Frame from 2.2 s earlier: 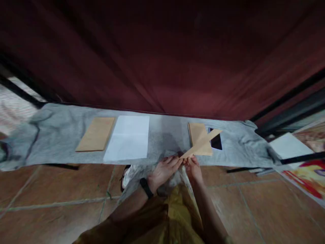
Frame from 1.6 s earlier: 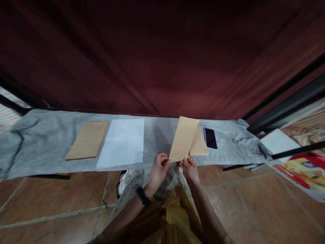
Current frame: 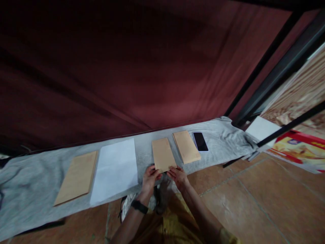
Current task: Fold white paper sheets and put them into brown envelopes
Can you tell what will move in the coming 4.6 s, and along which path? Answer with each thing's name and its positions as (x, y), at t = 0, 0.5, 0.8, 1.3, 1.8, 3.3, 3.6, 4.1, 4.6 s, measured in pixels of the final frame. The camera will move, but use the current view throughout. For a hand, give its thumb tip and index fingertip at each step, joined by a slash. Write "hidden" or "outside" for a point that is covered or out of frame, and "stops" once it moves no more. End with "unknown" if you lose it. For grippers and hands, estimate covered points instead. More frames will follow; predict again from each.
brown envelope: (164, 155) (162, 155) (162, 153) (169, 145) (156, 149) (157, 152) stops
left hand: (162, 170)/(158, 168) (160, 169)/(157, 167) (160, 168)/(158, 167) (167, 164)/(165, 162) (161, 157)/(160, 156) unknown
right hand: (170, 168)/(173, 169) (171, 165)/(172, 167) (170, 165)/(170, 165) (174, 158)/(173, 160) (168, 166)/(165, 157) (165, 169)/(162, 166) (165, 169)/(162, 166) (167, 167)/(163, 165) (165, 171)/(161, 166)

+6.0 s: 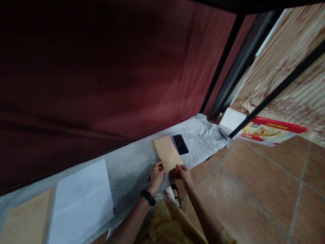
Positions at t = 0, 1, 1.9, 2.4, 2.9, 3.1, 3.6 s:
white paper sheet: (82, 201) (82, 201) (82, 201) (82, 201) (82, 201) (82, 201) (80, 208)
left hand: (166, 169)/(164, 163) (166, 172)/(163, 164) (159, 155)/(159, 150) unknown
right hand: (176, 163)/(176, 170) (176, 162)/(175, 169) (170, 146)/(172, 147) (168, 148)/(169, 149) (167, 151)/(169, 147) (155, 169)/(154, 165) (120, 201)/(114, 198)

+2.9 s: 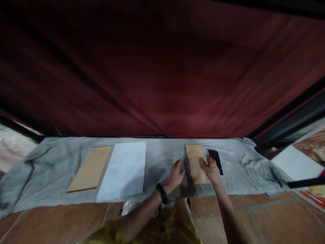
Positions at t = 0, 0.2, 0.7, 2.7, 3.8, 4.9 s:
white paper sheet: (125, 169) (125, 169) (125, 169) (155, 180) (162, 176) (163, 173)
left hand: (184, 170)/(182, 160) (152, 189)/(149, 173) (123, 202)/(131, 191) unknown
right hand: (202, 160)/(204, 157) (185, 172)/(184, 166) (149, 181)/(146, 176) (176, 176)/(175, 175) (180, 191)/(176, 182) (184, 193)/(178, 184)

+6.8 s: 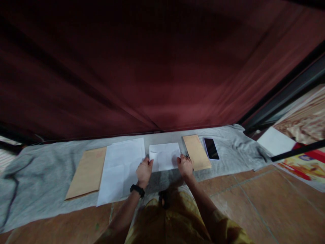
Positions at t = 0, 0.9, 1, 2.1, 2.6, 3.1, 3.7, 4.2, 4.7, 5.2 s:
stack of brown envelopes: (88, 172) (88, 172) (88, 172) (88, 172) hidden hidden (109, 169) stops
left hand: (152, 161)/(151, 164) (152, 161)/(151, 164) (152, 160)/(151, 164) (104, 172)/(86, 174) unknown
right hand: (180, 159)/(180, 158) (179, 155)/(181, 155) (179, 155)/(181, 155) (179, 154)/(180, 154) (179, 155)/(180, 154) (179, 155)/(180, 154) (179, 154)/(180, 153) (178, 151)/(180, 150) stops

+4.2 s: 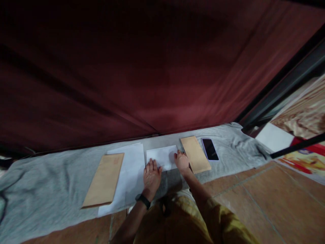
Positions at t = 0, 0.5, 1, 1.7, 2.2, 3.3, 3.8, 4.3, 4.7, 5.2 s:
left hand: (160, 168)/(155, 161) (159, 166)/(154, 158) (160, 169)/(163, 160) (162, 168)/(161, 159) (159, 170)/(155, 161) (167, 176)/(167, 165) (168, 179)/(168, 168) (164, 176)/(161, 166) (165, 161)/(161, 152) (160, 166)/(154, 157)
right hand: (176, 155)/(178, 153) (176, 154)/(178, 153) (176, 153)/(177, 152) (166, 163)/(165, 155) (169, 163)/(170, 154) (170, 163)/(170, 154) (170, 163)/(170, 154) (170, 163)/(170, 154) (170, 162)/(170, 154) (171, 161)/(173, 153)

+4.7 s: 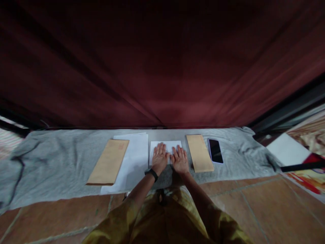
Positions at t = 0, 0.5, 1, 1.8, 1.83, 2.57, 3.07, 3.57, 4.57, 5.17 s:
white paper sheet: (166, 152) (166, 152) (167, 151) (167, 152) (167, 152) (168, 152) (169, 163) stops
left hand: (168, 154)/(165, 145) (163, 158)/(158, 148) (162, 158)/(158, 149) (164, 158)/(158, 148) (164, 158)/(158, 148) (161, 157)/(158, 147) (173, 163)/(175, 153) (171, 155)/(173, 148) (156, 182)/(166, 173) (157, 183)/(165, 172)
right hand: (173, 156)/(174, 148) (174, 156)/(177, 148) (167, 153)/(168, 145) (173, 143)/(173, 139) (173, 143)/(173, 139) (179, 145)/(178, 144) (179, 169)/(181, 173) (178, 169)/(180, 172) (183, 172)/(182, 172) (160, 165)/(155, 160)

